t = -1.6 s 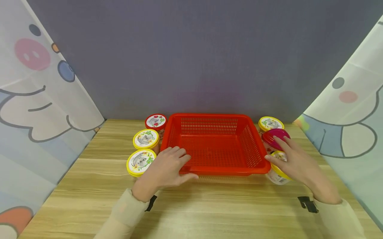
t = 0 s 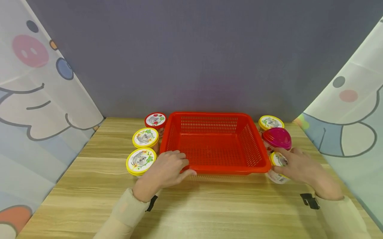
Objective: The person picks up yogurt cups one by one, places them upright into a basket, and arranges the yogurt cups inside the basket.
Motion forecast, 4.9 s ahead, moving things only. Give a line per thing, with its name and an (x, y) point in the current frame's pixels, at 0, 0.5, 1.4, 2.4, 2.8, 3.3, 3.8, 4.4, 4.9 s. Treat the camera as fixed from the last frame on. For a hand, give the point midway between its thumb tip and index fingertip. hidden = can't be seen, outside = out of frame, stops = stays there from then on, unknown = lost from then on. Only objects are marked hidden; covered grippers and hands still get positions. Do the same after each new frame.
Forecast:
yogurt cup with yellow lid: (279, 167) (280, 167) (283, 164) (280, 144) (272, 139) (255, 134) (243, 139) (238, 148) (237, 152)
right hand: (277, 161) (276, 161) (278, 160) (276, 139) (267, 132) (251, 127) (237, 134) (231, 145) (229, 152)

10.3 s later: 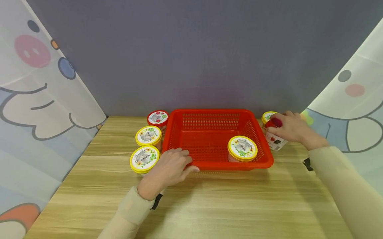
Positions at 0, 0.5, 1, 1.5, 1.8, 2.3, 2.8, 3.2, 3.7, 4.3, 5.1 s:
yogurt cup with magenta lid: (277, 133) (277, 128) (275, 121) (272, 115) (266, 113) (256, 114) (249, 115) (245, 119) (241, 125) (239, 127) (238, 128)
right hand: (274, 123) (274, 116) (273, 108) (268, 101) (262, 100) (251, 101) (243, 103) (240, 109) (235, 117) (233, 124) (230, 125)

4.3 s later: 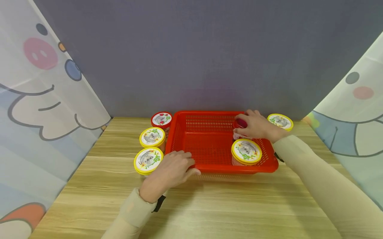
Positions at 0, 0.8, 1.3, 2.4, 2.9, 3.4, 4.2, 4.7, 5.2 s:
right hand: (237, 126) (234, 127) (237, 119) (256, 112) (266, 107) (271, 110) (272, 115) (271, 118) (271, 119)

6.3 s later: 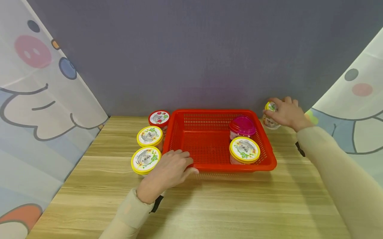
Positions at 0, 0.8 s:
yogurt cup with yellow lid: (274, 116) (264, 106)
right hand: (270, 105) (260, 93)

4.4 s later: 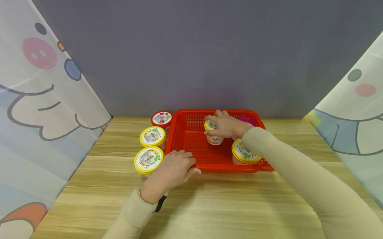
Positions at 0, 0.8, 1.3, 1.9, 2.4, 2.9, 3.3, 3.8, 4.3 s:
right hand: (205, 128) (208, 129) (208, 127) (209, 121) (222, 115) (232, 116) (242, 122) (246, 136) (245, 147)

